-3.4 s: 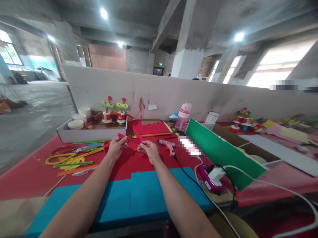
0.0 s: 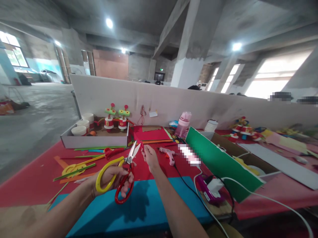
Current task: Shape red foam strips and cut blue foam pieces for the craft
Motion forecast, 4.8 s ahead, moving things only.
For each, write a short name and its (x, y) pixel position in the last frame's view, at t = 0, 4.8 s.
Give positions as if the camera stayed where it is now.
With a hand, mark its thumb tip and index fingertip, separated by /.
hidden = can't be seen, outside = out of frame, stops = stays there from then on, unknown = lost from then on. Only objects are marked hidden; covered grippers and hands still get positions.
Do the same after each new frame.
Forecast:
scissors with yellow and red handles: (125, 165) (76, 161)
left hand: (128, 173)/(130, 181) (140, 157)/(138, 158)

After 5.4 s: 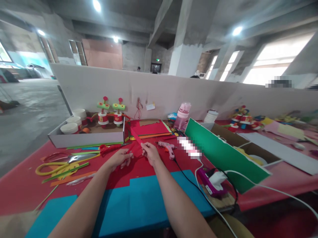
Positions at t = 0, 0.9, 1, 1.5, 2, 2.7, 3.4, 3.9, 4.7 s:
left hand: (135, 153)/(132, 157) (129, 150)/(130, 154) (128, 151)/(129, 152) (137, 153)/(134, 154) (136, 152)/(132, 156) (136, 152)/(131, 156) (136, 153)/(135, 157) (135, 153)/(133, 158) (106, 150)/(107, 153)

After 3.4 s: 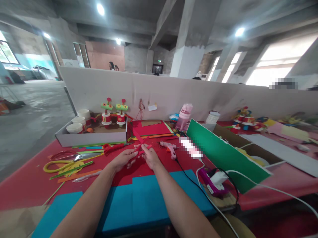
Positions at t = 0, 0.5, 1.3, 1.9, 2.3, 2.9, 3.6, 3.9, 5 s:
red foam strip: (140, 140) (141, 141) (139, 137) (146, 141) (146, 151) (134, 163) stops
red utility knife: (113, 148) (113, 148) (113, 148) (113, 148) (118, 144) (108, 141) (98, 155) (98, 160) (98, 166)
left hand: (139, 152)/(138, 157) (138, 153)/(136, 157) (110, 150)/(110, 152) (109, 146)/(113, 146) (115, 145)/(122, 140) (105, 147)/(107, 142) (99, 159)/(100, 154) (93, 163)/(98, 157) (90, 164)/(101, 159)
right hand: (142, 144)/(138, 147) (152, 139)/(144, 142) (143, 145)/(145, 142) (157, 148)/(156, 149) (163, 157)/(163, 157) (147, 161)/(146, 157) (125, 166)/(125, 163) (126, 164)/(126, 164) (118, 169)/(115, 162)

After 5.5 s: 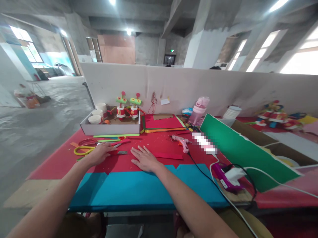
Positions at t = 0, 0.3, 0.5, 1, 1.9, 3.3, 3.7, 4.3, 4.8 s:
red foam strip: (148, 155) (148, 154) (148, 155) (146, 153) (146, 152) (145, 150) stops
left hand: (110, 151)/(119, 149) (110, 153)/(119, 149) (110, 153)/(120, 150) (112, 151)/(120, 147) (115, 153)/(123, 149) (121, 154)/(126, 152) (122, 154)/(128, 152) (120, 155)/(126, 152) (122, 154)/(129, 150)
right hand: (132, 161)/(130, 150) (132, 160)/(131, 149) (140, 157)/(137, 148) (139, 157)/(137, 148) (138, 158)/(137, 148) (149, 157)/(144, 150) (148, 158)/(144, 151) (152, 154)/(147, 152) (149, 152)/(145, 151)

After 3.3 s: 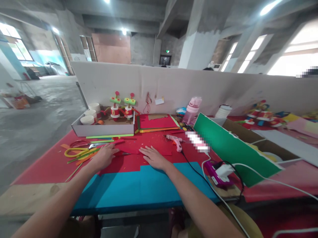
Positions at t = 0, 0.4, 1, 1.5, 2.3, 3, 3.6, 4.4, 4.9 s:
left hand: (114, 154)/(119, 153) (115, 155)/(122, 152) (113, 155)/(120, 153) (116, 154)/(122, 150) (120, 154)/(126, 151) (122, 156)/(129, 152) (128, 156)/(134, 152) (125, 154)/(132, 150) (114, 153)/(122, 150)
right hand: (143, 157)/(138, 150) (142, 157)/(138, 151) (145, 153)/(140, 152) (142, 152)/(138, 151) (143, 151)/(138, 150) (149, 150)/(146, 149) (150, 152)/(146, 151) (148, 148)/(145, 148) (155, 147)/(152, 146)

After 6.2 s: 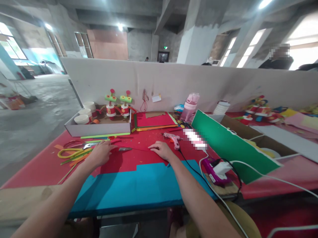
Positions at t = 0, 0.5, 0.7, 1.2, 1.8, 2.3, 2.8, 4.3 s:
red foam strip: (137, 147) (137, 147) (136, 146) (142, 145) stops
left hand: (109, 152)/(118, 148) (109, 152)/(117, 148) (110, 151)/(117, 147) (126, 154)/(132, 148) (128, 153)/(134, 149) (130, 153)/(137, 149) (134, 155)/(141, 151) (119, 152)/(126, 148)
right hand: (151, 149)/(148, 148) (151, 149)/(148, 148) (151, 149)/(148, 148) (151, 149)/(148, 147) (151, 148)/(148, 147) (152, 148)/(148, 147) (155, 147)/(149, 146) (157, 151)/(154, 149)

